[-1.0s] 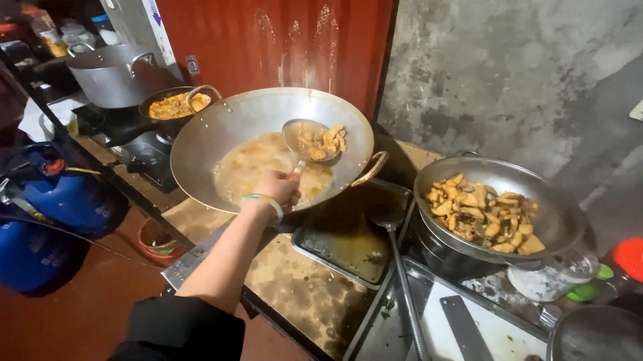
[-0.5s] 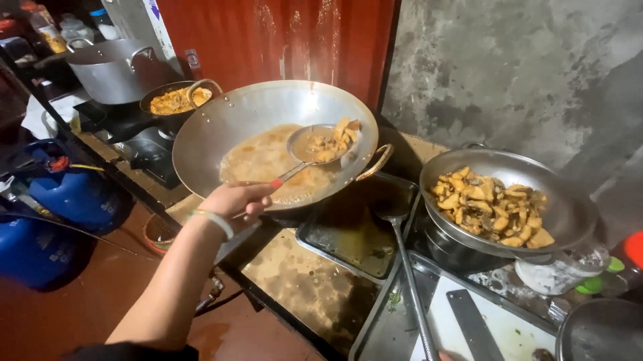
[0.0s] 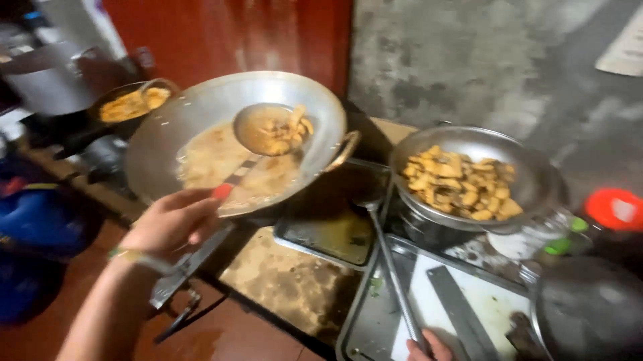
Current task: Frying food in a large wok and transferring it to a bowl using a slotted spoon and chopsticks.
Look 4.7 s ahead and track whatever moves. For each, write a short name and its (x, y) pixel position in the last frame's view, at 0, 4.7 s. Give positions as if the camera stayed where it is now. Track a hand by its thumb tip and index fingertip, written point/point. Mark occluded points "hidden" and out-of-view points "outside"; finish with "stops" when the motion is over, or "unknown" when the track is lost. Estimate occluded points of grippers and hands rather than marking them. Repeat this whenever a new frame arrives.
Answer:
mesh skimmer with red handle: (257, 152) (273, 146)

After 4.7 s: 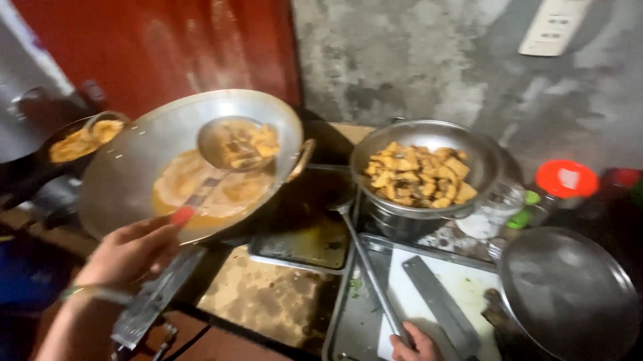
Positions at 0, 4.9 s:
left hand: (178, 228)/(188, 221) (178, 245)/(182, 234)

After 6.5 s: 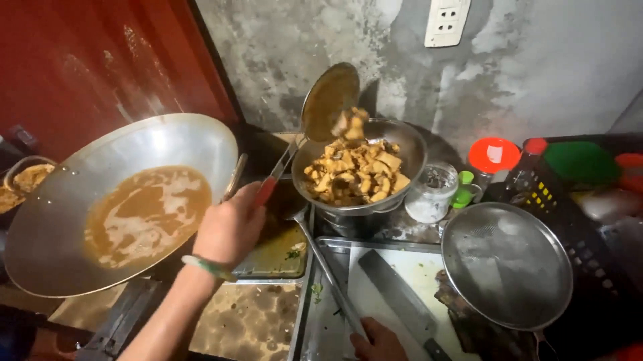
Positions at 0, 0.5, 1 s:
mesh skimmer with red handle: (304, 135) (254, 193) (235, 232)
long-handled metal ladle: (325, 269) (336, 272) (316, 246)
left hand: (256, 206)/(260, 183) (234, 282)/(239, 247) (232, 303)/(233, 274)
right hand: (352, 330)/(351, 332) (357, 325)/(355, 321) (348, 312)/(351, 295)

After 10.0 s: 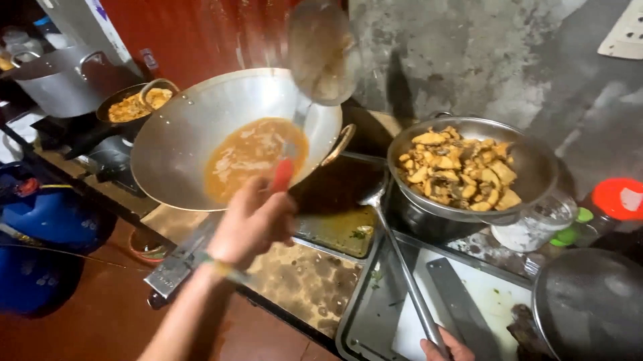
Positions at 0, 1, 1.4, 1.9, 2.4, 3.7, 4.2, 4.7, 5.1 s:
mesh skimmer with red handle: (307, 100) (319, 196) (339, 204) (341, 220) stops
long-handled metal ladle: (400, 261) (393, 240) (386, 246) (387, 276) stops
clear plastic jar of white powder: (535, 225) (535, 225) (535, 225) (535, 225) (535, 225) (524, 221) (409, 225) (352, 205) (372, 233)
white plastic spoon: hidden hidden hidden hidden hidden hidden hidden (334, 197) (202, 135)
left hand: (287, 198)/(289, 188) (309, 266)/(310, 234) (339, 292)/(336, 256) (417, 291)/(421, 282) outside (533, 276)/(550, 260) (428, 241)/(429, 234) (299, 186)/(312, 188) (181, 140)/(188, 135)
right hand: (424, 340)/(429, 323) (417, 310)/(417, 296) (400, 308)/(401, 318) outside/(440, 354) (580, 273)/(590, 258) (538, 310)/(563, 308) (434, 283)/(451, 260) (360, 245)/(373, 230) (364, 266)/(386, 257)

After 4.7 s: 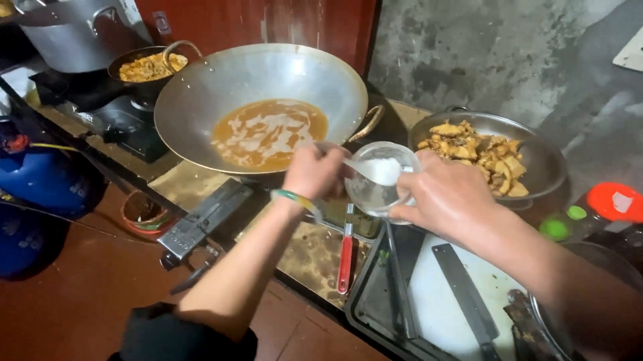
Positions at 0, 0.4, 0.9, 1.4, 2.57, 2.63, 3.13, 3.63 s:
clear plastic jar of white powder: (383, 180) (398, 209) (513, 310) (480, 302) (597, 188) (578, 192) hidden hidden
white plastic spoon: (374, 168) (240, 100) (243, 82) (251, 94) hidden hidden hidden hidden
left hand: (343, 154)/(351, 158) (220, 102)/(225, 98) (230, 81)/(231, 85) (231, 85)/(243, 85) (354, 303)/(358, 296) unknown
right hand: (395, 214)/(407, 202) (395, 234)/(414, 229) (509, 330)/(524, 315) (501, 336)/(484, 329) (607, 201)/(620, 206) (587, 200)/(599, 204) unknown

